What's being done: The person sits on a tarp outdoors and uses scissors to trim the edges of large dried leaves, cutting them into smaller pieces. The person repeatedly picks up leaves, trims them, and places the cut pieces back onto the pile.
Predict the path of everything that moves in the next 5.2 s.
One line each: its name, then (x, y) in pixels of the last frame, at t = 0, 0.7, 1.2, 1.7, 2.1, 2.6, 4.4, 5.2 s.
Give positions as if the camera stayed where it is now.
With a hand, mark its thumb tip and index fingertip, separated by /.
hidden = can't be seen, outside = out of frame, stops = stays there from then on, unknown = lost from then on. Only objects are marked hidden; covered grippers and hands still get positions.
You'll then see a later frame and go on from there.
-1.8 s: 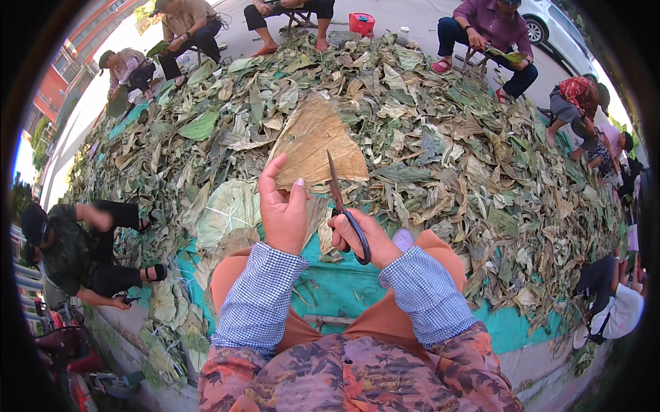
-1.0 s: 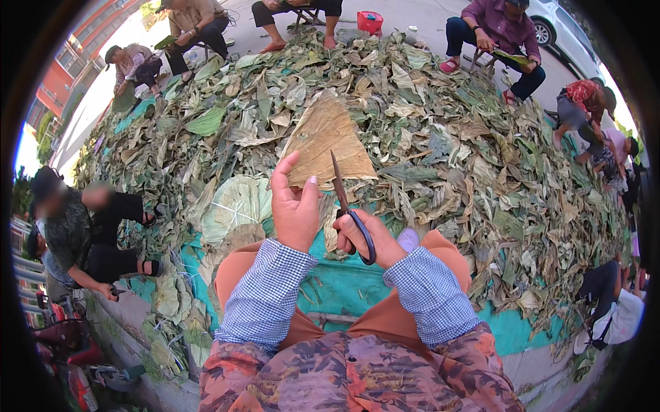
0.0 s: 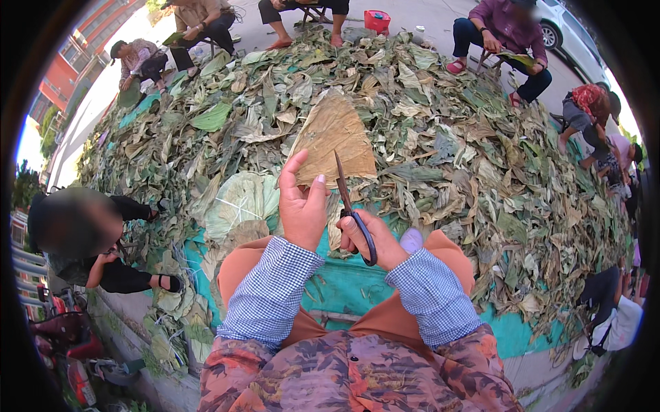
fan-shaped dried tan leaf: (334, 141) (320, 132) (329, 136) (323, 137) (334, 135) (328, 131) (333, 135) (334, 136)
left hand: (320, 177)/(301, 153) (299, 171)/(288, 152) (310, 174)/(299, 154) (308, 173)/(296, 155) (313, 174)/(300, 155) (307, 172)/(293, 154) (310, 175)/(300, 154) (315, 177)/(303, 152)

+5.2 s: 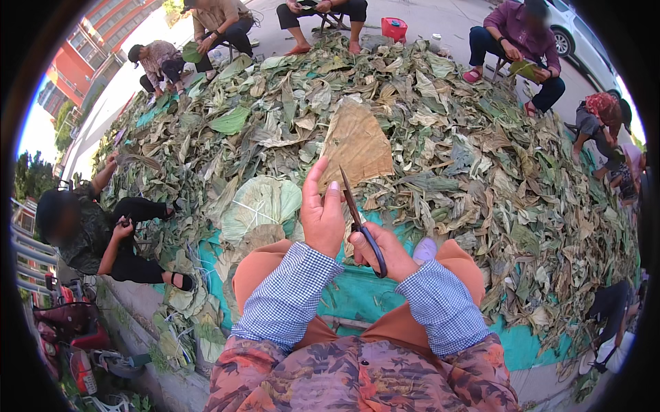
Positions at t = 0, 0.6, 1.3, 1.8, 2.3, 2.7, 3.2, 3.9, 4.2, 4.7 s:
dark-handled scissors: (360, 225) (355, 230) (356, 237) (430, 167) (402, 162) (373, 181) (348, 230) (348, 209) (342, 228) (335, 244)
fan-shaped dried tan leaf: (355, 145) (349, 144) (347, 147) (348, 181) (344, 177) (339, 183) (324, 194) (254, 186) (249, 197) (265, 200)
left hand: (335, 184)/(323, 160) (325, 184)/(320, 157) (311, 176)/(310, 154) (292, 181)/(301, 163) (287, 181)/(278, 163) (296, 172)/(320, 201) (323, 193)/(330, 196) (244, 183)/(241, 174) (231, 191)/(230, 180) (245, 195)/(249, 179)
right hand: (351, 236)/(357, 246) (351, 244)/(352, 245) (348, 255)/(349, 243) (407, 171)/(400, 167) (376, 171)/(376, 158) (351, 192)/(361, 172) (353, 230)/(347, 215) (335, 223)/(343, 216) (329, 245)/(343, 231) (328, 259)/(332, 254)

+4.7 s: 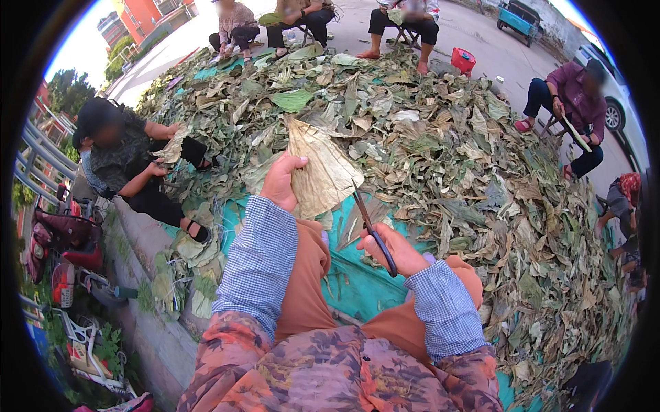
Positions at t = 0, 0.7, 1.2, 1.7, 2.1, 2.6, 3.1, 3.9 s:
left hand: (305, 159)/(312, 147) (306, 161)/(313, 149) (305, 163)/(311, 149) (310, 165)/(318, 152) (308, 163)/(316, 149) (294, 158)/(300, 147) (313, 161)/(319, 147) (321, 166)/(326, 153)

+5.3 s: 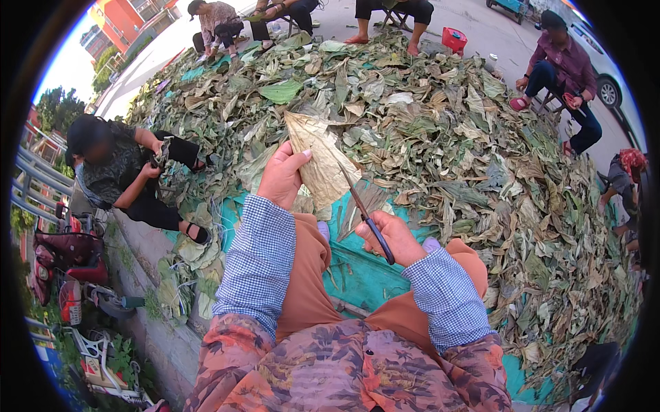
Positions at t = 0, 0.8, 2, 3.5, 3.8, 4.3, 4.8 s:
fan-shaped dried tan leaf: (322, 165) (324, 163) (296, 162) (327, 174) (331, 173) (323, 170) (337, 181)
left hand: (309, 151)/(311, 139) (312, 155)/(314, 143) (274, 151)/(287, 133) (318, 163)/(329, 152) (323, 158)/(329, 151) (321, 160)/(327, 150) (338, 174)/(342, 161)

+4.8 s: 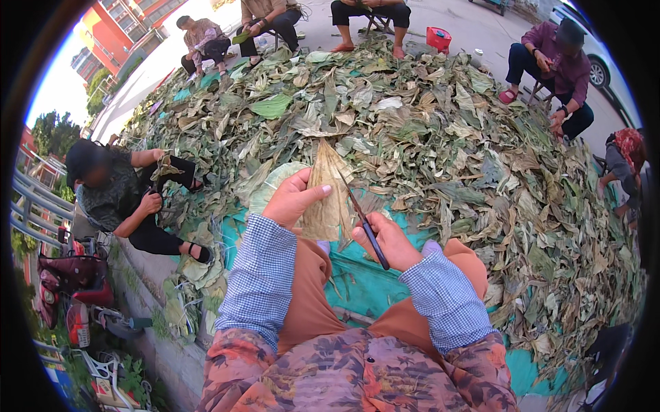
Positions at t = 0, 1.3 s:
left hand: (329, 188)/(333, 174) (316, 175)/(321, 165)

